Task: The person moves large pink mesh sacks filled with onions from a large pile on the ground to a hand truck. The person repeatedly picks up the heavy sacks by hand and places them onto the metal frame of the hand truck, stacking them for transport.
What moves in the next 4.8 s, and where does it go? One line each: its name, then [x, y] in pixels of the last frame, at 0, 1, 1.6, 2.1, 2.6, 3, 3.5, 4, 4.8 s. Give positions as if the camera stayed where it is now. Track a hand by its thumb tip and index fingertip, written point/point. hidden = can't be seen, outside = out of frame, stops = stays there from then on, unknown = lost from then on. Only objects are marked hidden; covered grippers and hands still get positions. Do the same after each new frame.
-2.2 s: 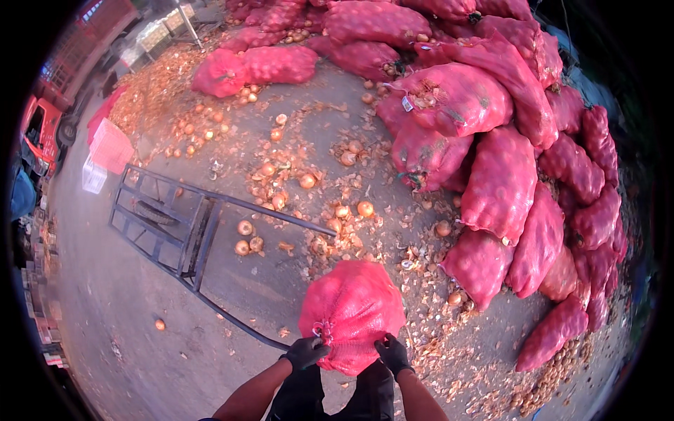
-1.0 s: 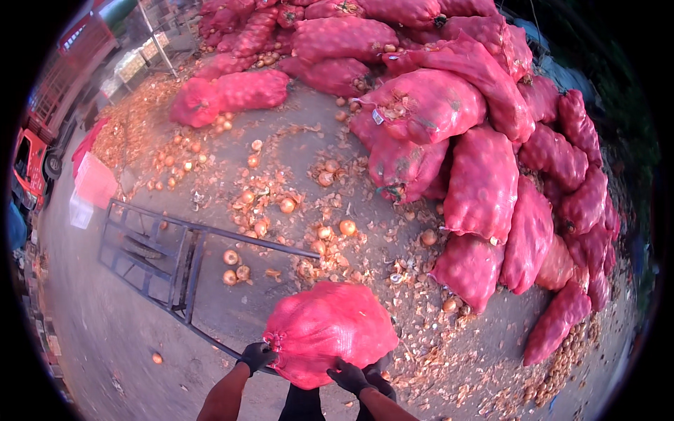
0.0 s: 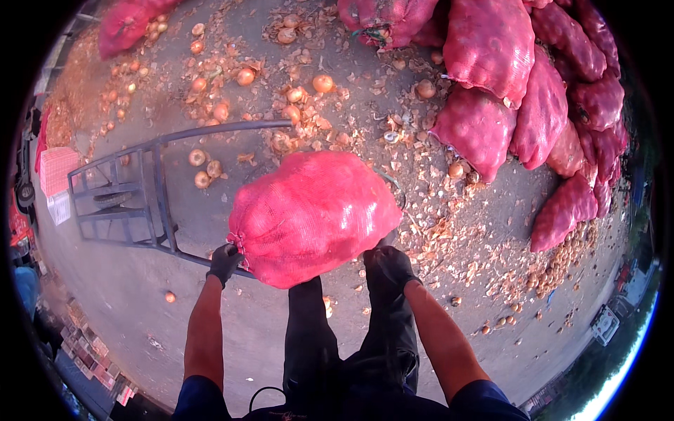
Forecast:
pink mesh sack of onions: [314, 217] [310, 208] [303, 208] [302, 207] [298, 207] [299, 211] [301, 208] [298, 199] [274, 205]
left hand: [242, 257]/[238, 257] [212, 243]/[214, 245] [207, 237]/[213, 235] [206, 238]/[212, 233] [207, 254]/[207, 247] [212, 249]/[215, 245] [216, 245]/[222, 242] [219, 222]/[222, 217] [207, 221]/[212, 228]
right hand: [378, 254]/[381, 252] [377, 185]/[379, 188] [365, 180]/[358, 186] [360, 183]/[354, 187] [363, 187]/[357, 189] [375, 188]/[369, 193] [385, 194]/[379, 199] [379, 187]/[371, 191] [386, 202]/[377, 207]

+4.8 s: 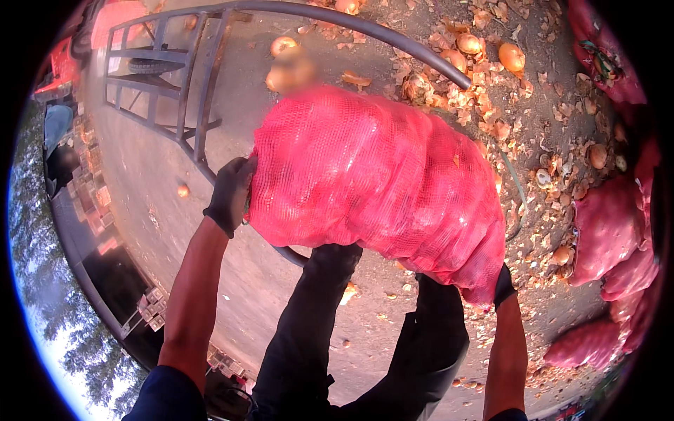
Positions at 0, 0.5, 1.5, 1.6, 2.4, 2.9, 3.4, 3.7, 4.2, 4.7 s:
pink mesh sack of onions: [377, 184] [371, 220] [150, 110] [153, 94] [213, 78] [207, 86] stops
left hand: [255, 157]/[260, 170] [225, 208]/[230, 221] [101, 221]/[108, 218] [107, 200]/[118, 200] [187, 109]/[158, 122] [181, 130]/[164, 129] [231, 262]/[236, 265] [298, 331]/[300, 324] [217, 293]/[231, 284] [209, 269]/[222, 267]
right hand: [497, 255]/[483, 251] [500, 295]/[486, 290] unknown

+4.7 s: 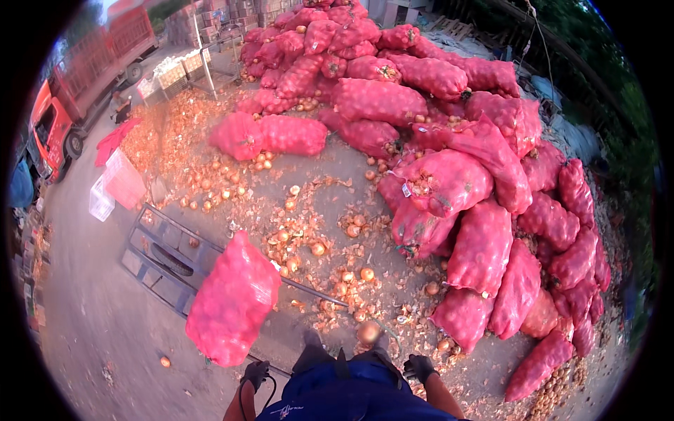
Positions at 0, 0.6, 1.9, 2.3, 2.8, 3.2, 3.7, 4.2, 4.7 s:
left hand: [268, 362]/[268, 366] [304, 359]/[302, 364] [284, 342]/[282, 347] [297, 351]/[295, 355] [318, 346]/[315, 350] [325, 352]/[321, 355] [337, 358]/[333, 361] [335, 357]/[332, 361] [317, 291]/[316, 298]
right hand: [411, 356]/[405, 365] [437, 350]/[433, 355] [406, 364]/[404, 368] [425, 353]/[419, 362] [440, 359]/[434, 367] [444, 358]/[438, 366] [451, 359]/[446, 367] [448, 347]/[446, 353] [442, 303]/[437, 311]

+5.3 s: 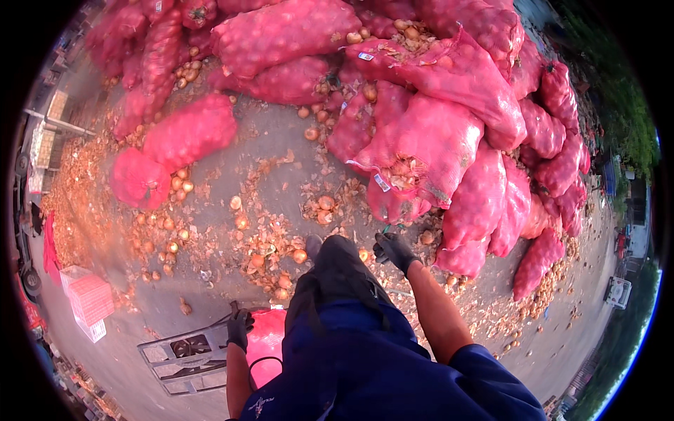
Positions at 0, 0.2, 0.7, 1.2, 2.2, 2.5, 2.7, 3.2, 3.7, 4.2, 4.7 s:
left hand: [245, 311]/[246, 311] [260, 313]/[262, 315] [208, 224]/[210, 227] [210, 234]/[211, 239] [197, 170]/[199, 177] [195, 154]/[197, 161] [197, 155]/[199, 164] [201, 151]/[203, 161] [202, 144]/[204, 155] [213, 149]/[215, 160] [212, 150]/[215, 161]
right hand: [379, 235]/[378, 248] [388, 248]/[386, 261] [356, 182]/[356, 195] [340, 147]/[337, 159] [320, 120]/[315, 132] [327, 111]/[323, 122] [328, 112]/[323, 124] [339, 131]/[334, 141] [335, 126]/[330, 137] [341, 114]/[337, 124] [333, 108]/[331, 118]

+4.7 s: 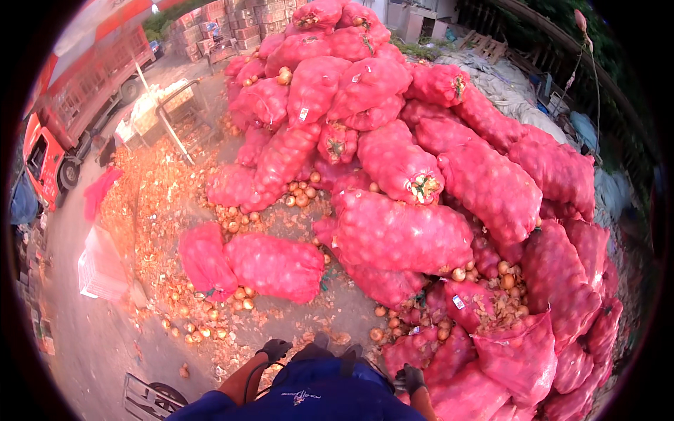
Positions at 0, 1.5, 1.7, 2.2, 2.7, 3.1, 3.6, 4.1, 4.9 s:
left hand: [292, 345]/[289, 349] [278, 347]/[276, 350] [277, 346]/[275, 350] [276, 343]/[274, 348] [276, 342]/[274, 348] [276, 346]/[274, 350] [276, 342]/[275, 346] [274, 337]/[273, 340] [269, 326]/[268, 327]
right hand: [406, 366]/[399, 373] [385, 369]/[378, 380] [384, 369]/[376, 379] [377, 369]/[378, 379] [379, 362]/[376, 376] [383, 364]/[378, 375] [379, 372]/[373, 382] [376, 374]/[370, 379] [370, 376]/[363, 383]

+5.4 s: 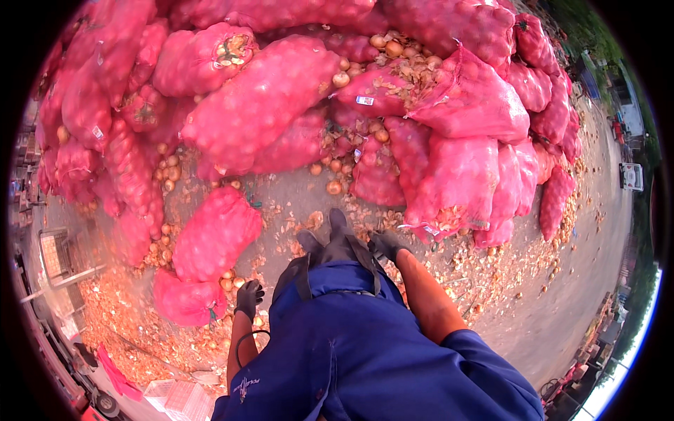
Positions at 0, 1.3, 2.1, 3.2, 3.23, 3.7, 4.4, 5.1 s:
left hand: [256, 282]/[258, 282] [242, 268]/[243, 270] [229, 282]/[232, 283] [251, 275]/[254, 277] [252, 275]/[255, 278] [258, 278]/[260, 281] [262, 285]/[265, 288] [246, 288]/[249, 291]
right hand: [369, 234]/[370, 245] [371, 256]/[369, 266] [343, 270]/[343, 279] [367, 236]/[366, 246] [368, 236]/[367, 246] [369, 232]/[370, 242] [369, 231]/[369, 241] [346, 244]/[346, 254]

